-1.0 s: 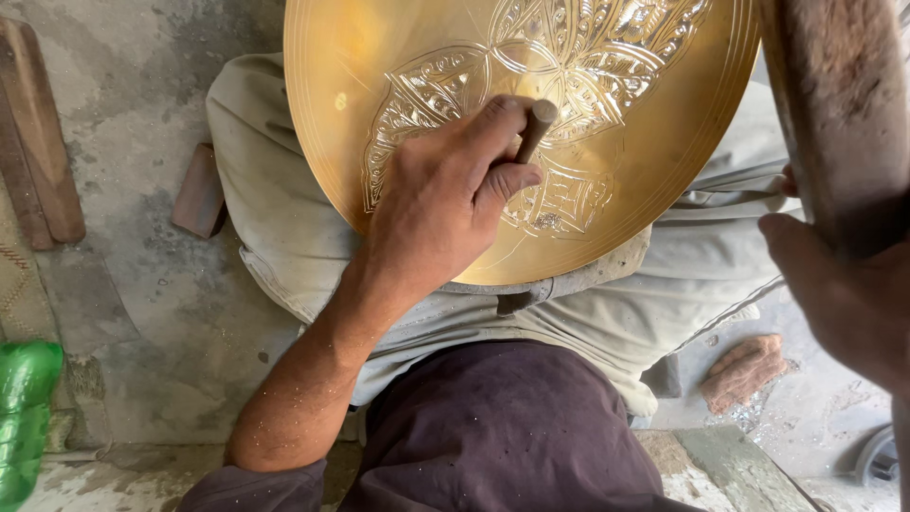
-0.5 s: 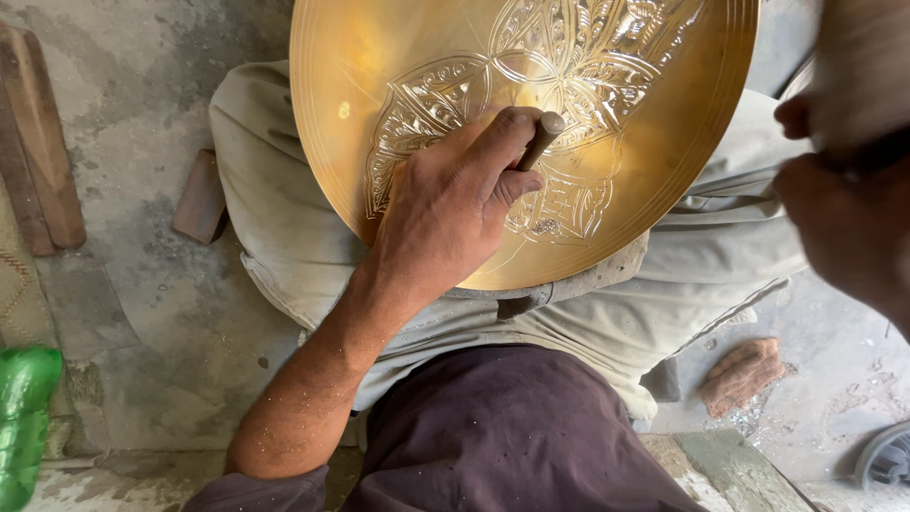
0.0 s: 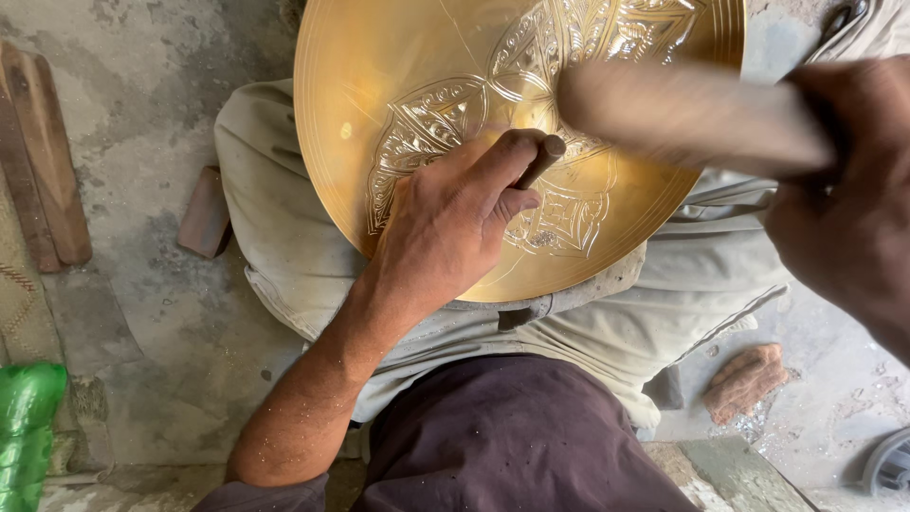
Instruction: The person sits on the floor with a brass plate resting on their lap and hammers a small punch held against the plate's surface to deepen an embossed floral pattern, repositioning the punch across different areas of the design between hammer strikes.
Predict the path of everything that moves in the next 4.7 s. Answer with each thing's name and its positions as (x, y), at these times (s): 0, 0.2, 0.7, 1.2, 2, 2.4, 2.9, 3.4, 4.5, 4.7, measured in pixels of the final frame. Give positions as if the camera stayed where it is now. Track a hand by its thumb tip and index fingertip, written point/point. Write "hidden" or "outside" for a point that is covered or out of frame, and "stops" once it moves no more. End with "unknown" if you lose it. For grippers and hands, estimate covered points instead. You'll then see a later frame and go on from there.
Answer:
small metal punch: (539, 164) (537, 164) (537, 161) (535, 165) (533, 169) (535, 176) (408, 243) (569, 109) (549, 135) (544, 142)
wooden mallet stick: (718, 121) (729, 115) (857, 106) (691, 154) (733, 158) (719, 219) (852, 308) outside outside outside
left hand: (541, 195)/(544, 144) (539, 194)/(546, 145) (537, 193)/(548, 140) (533, 198)/(544, 148) (529, 199)/(543, 149) (532, 196)/(544, 152) (443, 242)/(408, 224) (601, 133)/(571, 106) (591, 142)/(560, 137) (587, 149)/(556, 149)
right hand: (797, 169)/(808, 98) (779, 157)/(792, 94) (758, 178)/(761, 132) (763, 173)/(782, 115) (766, 190)/(770, 150) (778, 260)/(781, 224) (772, 333)/(814, 305) outside outside outside

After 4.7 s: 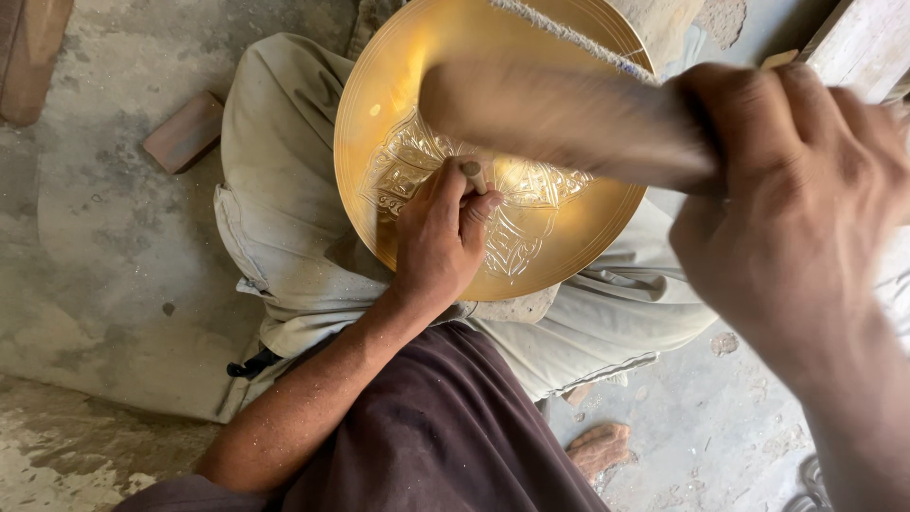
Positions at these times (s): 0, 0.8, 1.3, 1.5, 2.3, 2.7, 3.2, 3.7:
small metal punch: (476, 179) (470, 183) (471, 185) (474, 200) (506, 178) (500, 178) (473, 199) hidden
wooden mallet stick: (611, 128) (593, 108) (579, 107) (573, 158) (709, 147) (652, 130) (602, 177) (496, 167)
left hand: (501, 194)/(482, 186) (497, 197)/(476, 187) (497, 198)/(475, 195) (498, 199)/(478, 194) (513, 202)/(508, 169) (514, 202)/(493, 189) (493, 208)/(478, 192) (462, 236)/(446, 252)
right hand: (707, 122)/(693, 104) (705, 157)/(683, 128) (703, 169)/(682, 116) (691, 151)/(676, 124) (713, 193)/(748, 150) (722, 183)/(728, 151) (699, 185)/(693, 132) (626, 176)/(622, 148)

